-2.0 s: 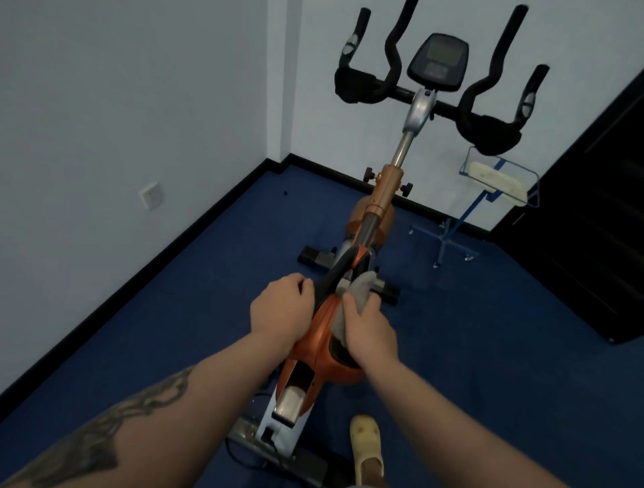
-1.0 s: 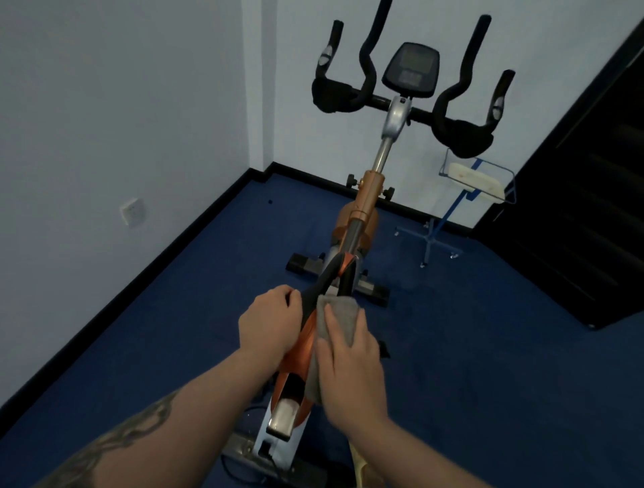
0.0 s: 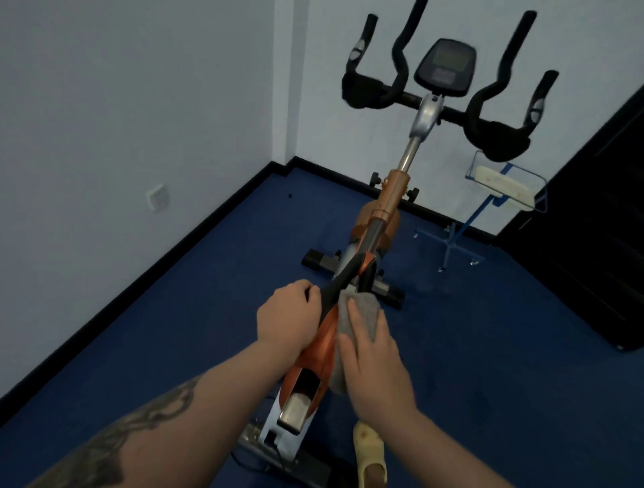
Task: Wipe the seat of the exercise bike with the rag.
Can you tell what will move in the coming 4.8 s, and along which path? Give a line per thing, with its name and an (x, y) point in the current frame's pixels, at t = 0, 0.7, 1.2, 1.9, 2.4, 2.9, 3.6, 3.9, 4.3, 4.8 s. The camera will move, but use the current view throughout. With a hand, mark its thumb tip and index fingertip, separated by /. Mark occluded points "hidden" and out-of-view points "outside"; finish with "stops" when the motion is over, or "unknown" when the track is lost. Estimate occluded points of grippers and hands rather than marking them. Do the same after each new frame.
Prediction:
grey rag: (355, 322) (351, 307) (352, 260) (325, 298) (294, 334) (302, 349) (313, 306) (330, 302) (333, 316) (347, 302)
left hand: (312, 282)/(314, 297) (309, 284)/(310, 298) (305, 285)/(311, 292) (258, 316)/(266, 312) (331, 339)/(274, 352) (360, 355)/(308, 364) (371, 358)/(271, 346) (305, 337)/(278, 311) (296, 274)/(304, 268) (314, 272)/(318, 292)
right hand: (341, 331)/(348, 294) (343, 304)/(372, 284) (347, 250)/(350, 250) (307, 303)/(279, 295) (280, 332)/(257, 343) (312, 365)/(297, 379) (294, 295)/(290, 300) (337, 324)/(308, 294) (319, 365)/(313, 318) (331, 322)/(336, 285)

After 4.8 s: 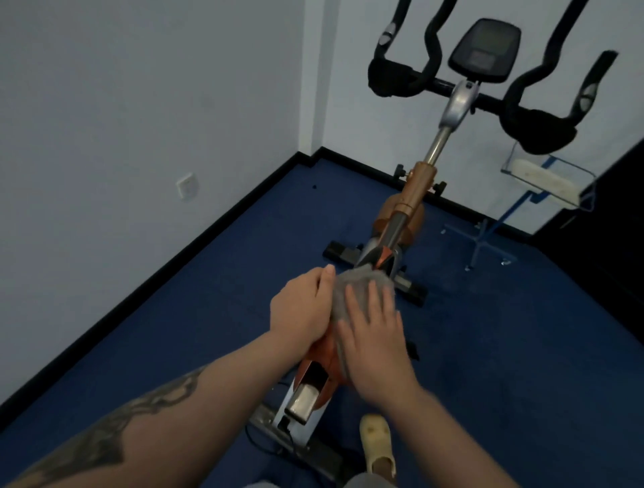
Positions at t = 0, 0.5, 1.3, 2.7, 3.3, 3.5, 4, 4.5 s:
grey rag: (360, 297) (368, 286) (361, 322) (366, 340) (370, 307) (368, 309) (360, 314) (359, 326)
left hand: (328, 265)/(333, 285) (334, 271)/(334, 287) (331, 282)/(334, 282) stops
right hand: (342, 316)/(351, 279) (359, 293)/(386, 267) (358, 309)/(374, 297) (367, 325)/(389, 313) (373, 286)/(388, 298) (369, 294)/(386, 298) (357, 307)/(389, 294) (355, 318)/(387, 297)

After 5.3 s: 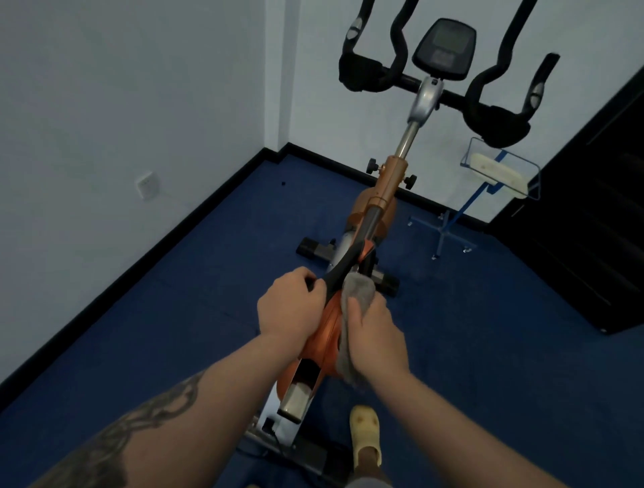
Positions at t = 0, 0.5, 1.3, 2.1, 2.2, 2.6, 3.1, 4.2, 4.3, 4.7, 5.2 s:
grey rag: (354, 307) (357, 282) (348, 252) (324, 302) (329, 282) (311, 319) (305, 325) (318, 309) (334, 289) (337, 283) (348, 268)
left hand: (319, 275)/(318, 280) (316, 268)/(311, 290) (287, 274)/(295, 287) (339, 327)/(277, 334) (352, 331)/(284, 338) (370, 331)/(291, 348) (356, 331)/(285, 340) (363, 335)/(300, 315) (361, 329)/(299, 301) (321, 272)/(313, 291) (311, 271)/(315, 286)
right hand: (356, 293)/(367, 292) (359, 259)/(368, 273) (345, 237)/(346, 245) (311, 296)/(281, 292) (308, 269)/(295, 275) (301, 324)/(266, 325) (283, 341)/(271, 341) (307, 307)/(277, 291) (327, 282)/(309, 275) (330, 281)/(318, 263) (338, 268)/(363, 244)

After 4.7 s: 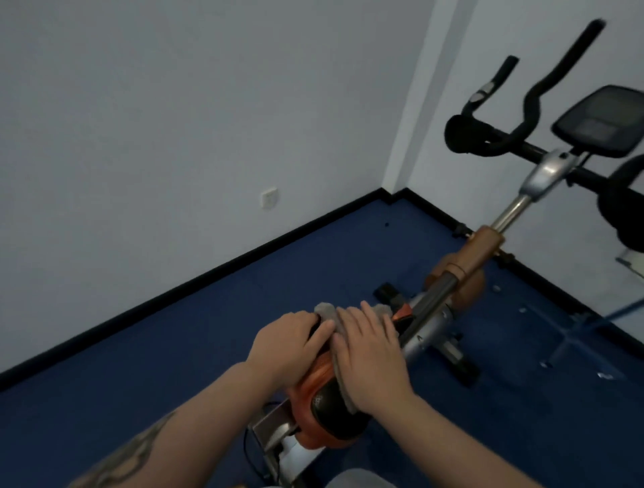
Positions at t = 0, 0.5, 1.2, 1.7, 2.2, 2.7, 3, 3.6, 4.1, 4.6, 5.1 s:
grey rag: (348, 337) (366, 327) (340, 357) (347, 367) (342, 368) (349, 362) (356, 357) (358, 371) (372, 347) (378, 337) (371, 344)
left hand: (331, 319)/(324, 334) (324, 314)/(328, 331) (324, 319)/(325, 335) (323, 320)/(327, 325) (323, 319)/(330, 321) stops
right hand: (338, 331)/(342, 309) (352, 322)/(395, 309) (326, 358)/(365, 338) (336, 361)/(387, 357) (331, 365)/(383, 356) (345, 353)/(393, 347) (352, 351)/(391, 348) (363, 364)/(372, 358) (373, 339)/(391, 352) (372, 333)/(404, 342) (364, 338)/(400, 344)

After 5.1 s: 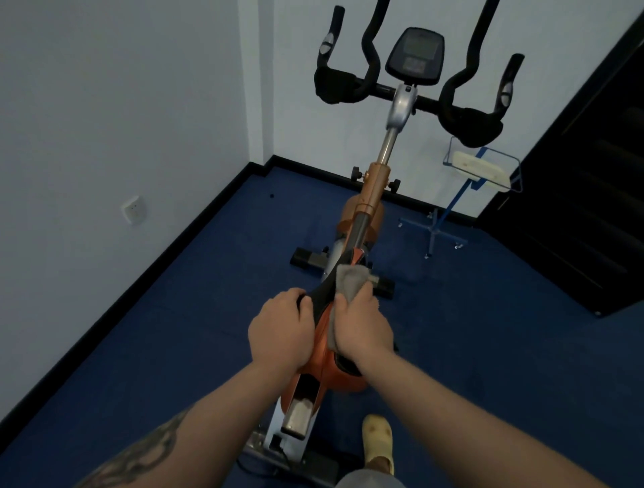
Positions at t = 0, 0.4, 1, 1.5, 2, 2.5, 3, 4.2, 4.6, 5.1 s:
grey rag: (348, 292) (349, 287) (346, 309) (346, 302) (343, 311) (341, 300) (346, 291) (354, 325) (345, 315) (346, 311)
right hand: (343, 290)/(368, 281) (346, 284)/(369, 279) (337, 308)/(366, 286) (344, 299)/(367, 282) (336, 310)/(340, 281) (333, 299)/(355, 268) (340, 288)/(368, 264) (351, 318)/(356, 310) (336, 316)/(363, 290) (338, 311)/(364, 283)

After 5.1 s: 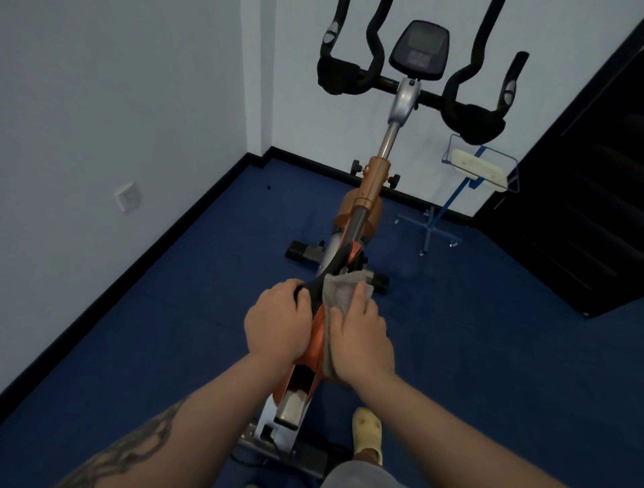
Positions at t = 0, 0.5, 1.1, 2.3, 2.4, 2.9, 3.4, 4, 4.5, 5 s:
grey rag: (343, 304) (344, 294) (346, 281) (344, 297) (345, 285) (347, 282) (346, 277) (346, 289) (345, 291) (345, 298)
right hand: (335, 304)/(362, 276) (341, 295)/(366, 270) (343, 281)/(368, 264) (339, 296)/(365, 273) (342, 286)/(369, 268) (342, 281)/(369, 265) (344, 278)/(371, 263) (343, 289)/(366, 271) (341, 293)/(367, 270) (342, 297)/(364, 274)

